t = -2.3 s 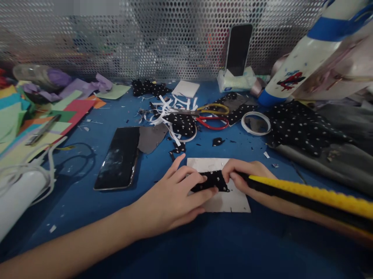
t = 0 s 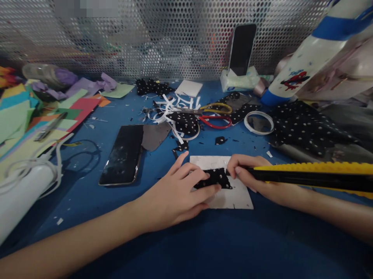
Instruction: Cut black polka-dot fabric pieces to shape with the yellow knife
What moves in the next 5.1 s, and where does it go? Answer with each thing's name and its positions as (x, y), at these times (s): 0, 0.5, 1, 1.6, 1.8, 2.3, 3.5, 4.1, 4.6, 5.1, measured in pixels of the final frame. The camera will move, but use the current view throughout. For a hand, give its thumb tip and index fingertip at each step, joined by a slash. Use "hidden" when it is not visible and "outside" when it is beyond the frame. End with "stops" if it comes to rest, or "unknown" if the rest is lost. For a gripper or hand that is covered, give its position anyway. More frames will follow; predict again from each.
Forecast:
yellow and black utility knife: (306, 175) (303, 164) (303, 165) (304, 166) (304, 187) (305, 161) (303, 146) (310, 137) (328, 169) (314, 175)
right hand: (233, 169)/(237, 180) (235, 167)/(237, 178) (235, 170)/(239, 181) (236, 174)/(240, 185) (236, 178)/(240, 188) (236, 176)/(242, 186) (240, 161)/(244, 174) (250, 148)/(256, 157) (243, 164)/(244, 165) (234, 172)/(242, 178)

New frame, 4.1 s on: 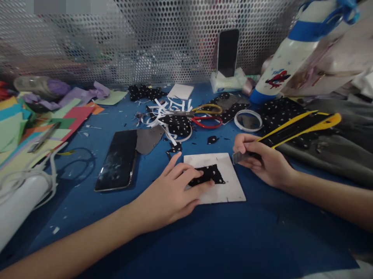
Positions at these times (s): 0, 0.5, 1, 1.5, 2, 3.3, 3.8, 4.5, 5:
yellow and black utility knife: (288, 131) (305, 159) (294, 166) (288, 156) (281, 172) (272, 176) (273, 187) (283, 184) (280, 182)
white square board: (213, 177) (212, 175) (212, 175) (220, 193) (216, 188) (221, 197) stops
small black polka-dot fabric cutout: (207, 174) (207, 172) (207, 172) (215, 190) (211, 185) (219, 193) stops
left hand: (196, 198)/(213, 184) (200, 198)/(214, 174) (205, 214)/(210, 180) (202, 215)/(207, 190) (201, 206)/(207, 184) (204, 228)/(212, 203) (205, 229)/(212, 202) (205, 227)/(212, 203) (206, 227)/(212, 204)
right hand: (238, 145)/(244, 153) (232, 160)/(232, 162) (224, 169)/(232, 174) (229, 161)/(236, 172) (229, 173)/(230, 178) (227, 179)/(230, 182) (225, 180)/(234, 184) stops

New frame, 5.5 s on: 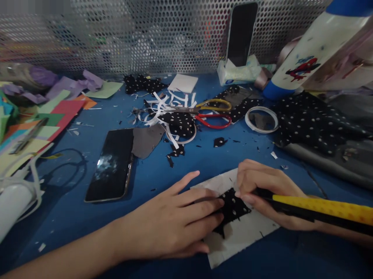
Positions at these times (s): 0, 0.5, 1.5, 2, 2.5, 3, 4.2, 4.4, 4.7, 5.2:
yellow and black utility knife: (312, 209) (306, 211) (308, 195) (304, 193) (306, 193) (308, 210) (340, 150) (313, 139) (248, 138) (251, 157)
white square board: (232, 215) (232, 215) (232, 215) (232, 215) (232, 215) (232, 215) (215, 198) (214, 192) (214, 192) (218, 206)
small black polka-dot fabric cutout: (228, 208) (228, 208) (228, 208) (228, 208) (228, 208) (228, 208) (205, 191) (204, 185) (206, 184) (208, 195)
left hand: (214, 249)/(221, 219) (212, 247)/(220, 219) (210, 247)/(221, 219) (209, 246)/(221, 219) (209, 247)/(221, 219) (209, 243)/(221, 218) (193, 195)/(212, 188) (194, 194)/(213, 189) (195, 197)/(208, 206) (207, 207)/(207, 204)
right hand: (241, 196)/(252, 205) (237, 195)/(248, 203) (237, 192)/(247, 200) (237, 193)/(246, 201) (236, 193)/(246, 200) (237, 195)/(249, 202) (274, 179)/(280, 201) (266, 173)/(279, 197) (247, 166)/(250, 161) (255, 198)/(235, 180)

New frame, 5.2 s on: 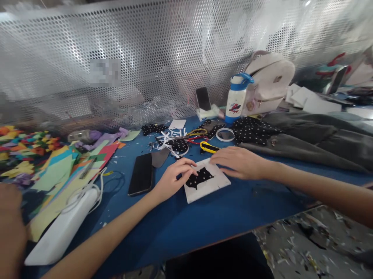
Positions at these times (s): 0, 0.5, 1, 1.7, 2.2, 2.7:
white square board: (205, 180) (204, 187) stops
small black polka-dot fabric cutout: (199, 177) (198, 185) stops
scissors with red and yellow handles: (190, 136) (190, 136) (190, 136) (192, 130) (194, 116) (194, 109)
black polka-dot fabric scrap: (179, 146) (179, 146) (179, 146) (177, 140) (177, 133) (179, 135)
left hand: (194, 171)/(196, 175) (184, 163)/(185, 157) (177, 134)/(175, 130) (177, 131)/(177, 129) (175, 122)/(175, 121) (177, 126)/(177, 124)
right hand: (221, 170)/(211, 164) (220, 175)/(209, 165) (198, 140)/(198, 138) (192, 128)/(192, 125) (179, 122)/(178, 122) (181, 116)/(180, 115)

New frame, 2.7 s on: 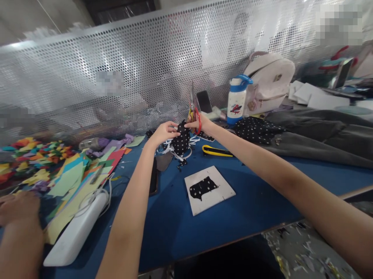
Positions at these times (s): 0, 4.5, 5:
black polka-dot fabric scrap: (181, 139) (190, 136) (190, 138)

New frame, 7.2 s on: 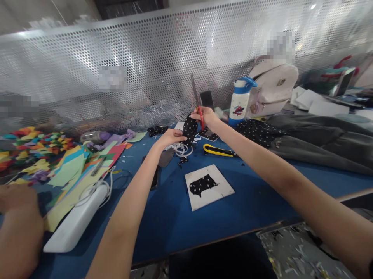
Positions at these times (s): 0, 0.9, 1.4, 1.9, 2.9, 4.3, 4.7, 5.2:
scissors with red and yellow handles: (198, 106) (200, 103) (201, 104) (201, 105) (193, 106) (202, 123) stops
black polka-dot fabric scrap: (189, 130) (192, 129) (192, 130) (192, 131) (184, 133) (182, 138) stops
left hand: (185, 134)/(185, 133) (190, 133)/(190, 132) (192, 134)/(193, 134) (191, 134)/(192, 135) (180, 119)/(179, 118) (179, 125)/(179, 124) stops
right hand: (191, 111)/(189, 111) (192, 109)/(191, 110) (193, 109)/(191, 109) (193, 110)/(191, 110) (185, 113)/(189, 116) (204, 132)/(203, 125) (203, 132)/(206, 126) (202, 131)/(208, 126)

